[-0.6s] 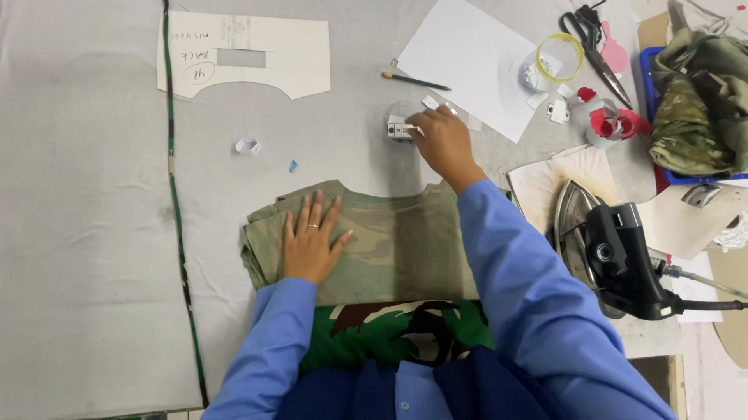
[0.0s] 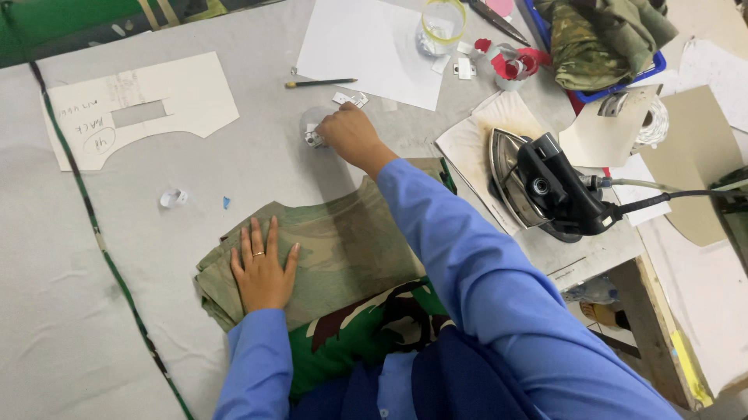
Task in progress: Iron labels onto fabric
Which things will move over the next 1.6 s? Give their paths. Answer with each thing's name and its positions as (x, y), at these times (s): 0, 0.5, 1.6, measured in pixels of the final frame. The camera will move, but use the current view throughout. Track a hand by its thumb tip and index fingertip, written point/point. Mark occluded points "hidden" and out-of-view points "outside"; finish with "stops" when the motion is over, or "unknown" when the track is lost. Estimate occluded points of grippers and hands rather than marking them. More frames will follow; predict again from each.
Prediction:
small white label with black print: hidden (338, 129) (338, 243)
left hand: (298, 248)/(274, 221) (296, 248)/(273, 221) (318, 252)/(273, 235)
right hand: (332, 139)/(329, 136) (337, 138)/(329, 122) (343, 233)/(349, 225)

